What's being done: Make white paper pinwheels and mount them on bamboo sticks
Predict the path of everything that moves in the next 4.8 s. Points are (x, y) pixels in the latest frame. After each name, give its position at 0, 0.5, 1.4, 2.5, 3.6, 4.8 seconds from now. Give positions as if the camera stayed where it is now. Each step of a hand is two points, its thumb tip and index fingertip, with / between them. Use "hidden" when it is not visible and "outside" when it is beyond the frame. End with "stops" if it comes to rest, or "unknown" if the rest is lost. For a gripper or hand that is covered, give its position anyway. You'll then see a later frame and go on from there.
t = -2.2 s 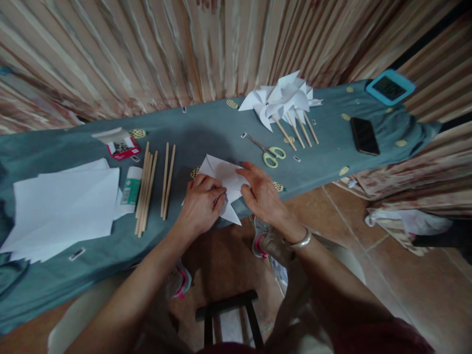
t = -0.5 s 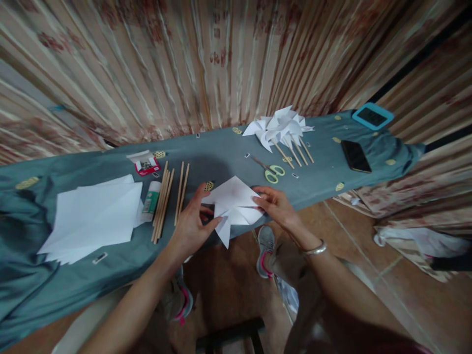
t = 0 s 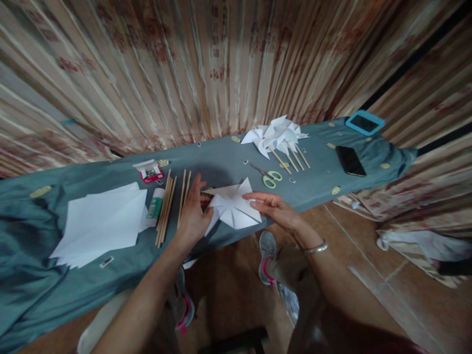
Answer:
left hand: (212, 206)/(203, 173) (210, 207)/(213, 190) (216, 212)/(222, 211) (217, 207)/(222, 204) (224, 210)/(227, 207) (226, 210)/(229, 208)
right hand: (248, 205)/(241, 199) (258, 213)/(248, 199) (238, 208)/(232, 209) (232, 206)/(230, 208) (233, 206)/(231, 208) (235, 189)/(231, 182)

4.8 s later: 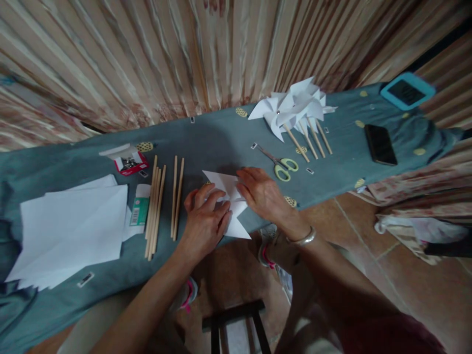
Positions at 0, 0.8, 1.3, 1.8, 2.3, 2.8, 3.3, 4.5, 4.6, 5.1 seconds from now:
left hand: (230, 212)/(232, 207) (220, 217)/(213, 187) (210, 222)/(215, 191) (211, 205)/(204, 173) (199, 207)/(201, 174) (205, 186)/(207, 158) (232, 230)/(241, 220) (219, 204)/(225, 193) stops
right hand: (241, 184)/(235, 173) (234, 180)/(234, 172) (243, 187)/(243, 192) (260, 192)/(258, 196) (257, 189)/(252, 188) (259, 200)/(242, 190) (249, 232)/(237, 214) (243, 202)/(233, 195) (243, 201)/(236, 192) (241, 202)/(234, 196)

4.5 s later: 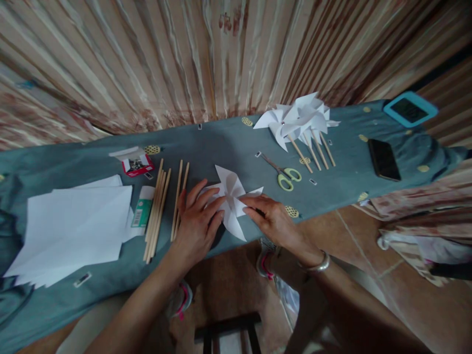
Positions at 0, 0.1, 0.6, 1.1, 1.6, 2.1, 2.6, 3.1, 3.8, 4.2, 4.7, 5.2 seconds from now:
left hand: (221, 210)/(227, 199) (222, 210)/(228, 200) (222, 207)/(227, 198) (230, 213)/(233, 205) (233, 215)/(232, 205) (235, 216)/(233, 205) (235, 214)/(232, 203) (237, 215)/(233, 204) (240, 208)/(237, 209) (241, 207)/(237, 210) (241, 207)/(236, 208) (229, 203)/(232, 205)
right hand: (245, 210)/(236, 202) (245, 209)/(238, 199) (243, 209)/(236, 203) (242, 208)/(238, 202) (243, 207)/(238, 201) (243, 205)/(239, 201) (243, 205)/(238, 202) (242, 205)/(238, 202) (252, 184)/(245, 174) (245, 180)/(238, 169) (247, 177)/(242, 168) (256, 186)/(252, 173)

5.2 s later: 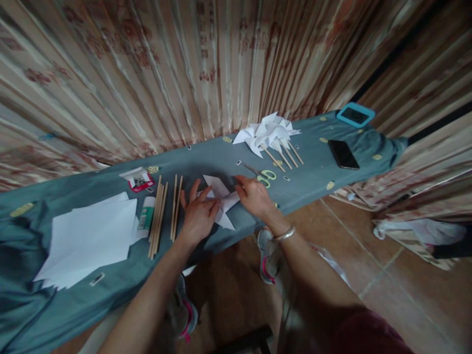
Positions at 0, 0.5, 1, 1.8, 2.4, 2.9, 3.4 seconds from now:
white paper pinwheel: (221, 203) (218, 202) (211, 202) (205, 198) (201, 199) (194, 196) (105, 193)
left hand: (218, 203)/(221, 205) (210, 198)/(214, 194) (201, 219)/(199, 214) (193, 206)/(199, 203) (202, 202)/(196, 192) (195, 197)/(189, 192) (110, 194)/(104, 189)
right hand: (238, 186)/(235, 177) (245, 188)/(245, 181) unknown

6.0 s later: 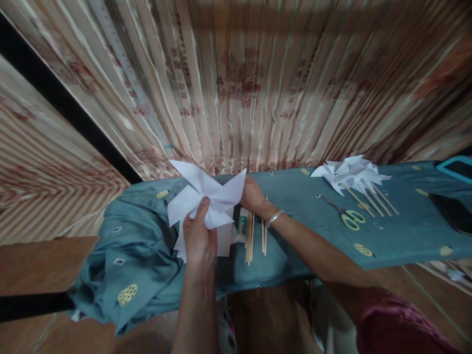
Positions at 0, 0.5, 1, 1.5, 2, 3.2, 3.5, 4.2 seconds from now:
white paper pinwheel: (206, 197) (234, 194) (275, 198) (285, 200) (287, 203) (317, 211) stops
small metal thumbtack: hidden (277, 205) (304, 211) hidden hidden (327, 220) (326, 219) (321, 219)
left hand: (209, 197)/(203, 190) (241, 195)/(232, 191) (283, 201)/(271, 196) (293, 203)/(281, 200) (293, 205)/(283, 201) (325, 217)/(315, 213) (325, 218)/(315, 213) (324, 222)/(319, 216)
right hand: (236, 191)/(232, 193) (279, 207)/(276, 210) (307, 216)/(299, 215) (299, 220)/(288, 219) (302, 227)/(296, 228) (332, 224)/(327, 217) (330, 223)/(326, 216) (327, 223)/(322, 217)

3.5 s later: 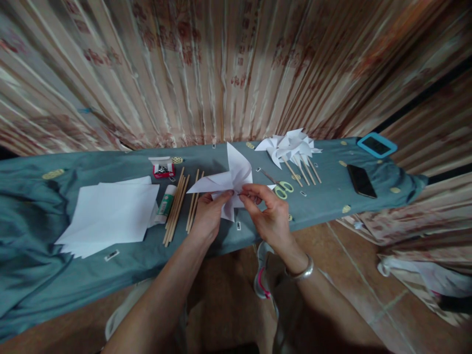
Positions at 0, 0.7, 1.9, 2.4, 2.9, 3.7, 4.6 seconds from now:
left hand: (237, 192)/(231, 188) (237, 196)/(235, 190) (238, 195)/(234, 190) (239, 199)/(235, 190) (239, 199)/(236, 191) (238, 198)/(238, 195) (235, 197)/(235, 192)
right hand: (243, 196)/(239, 190) (241, 197)/(236, 191) (242, 199)/(237, 187) (243, 198)/(238, 187) (242, 198)/(238, 188) (240, 198)/(243, 186) (237, 199)/(258, 169)

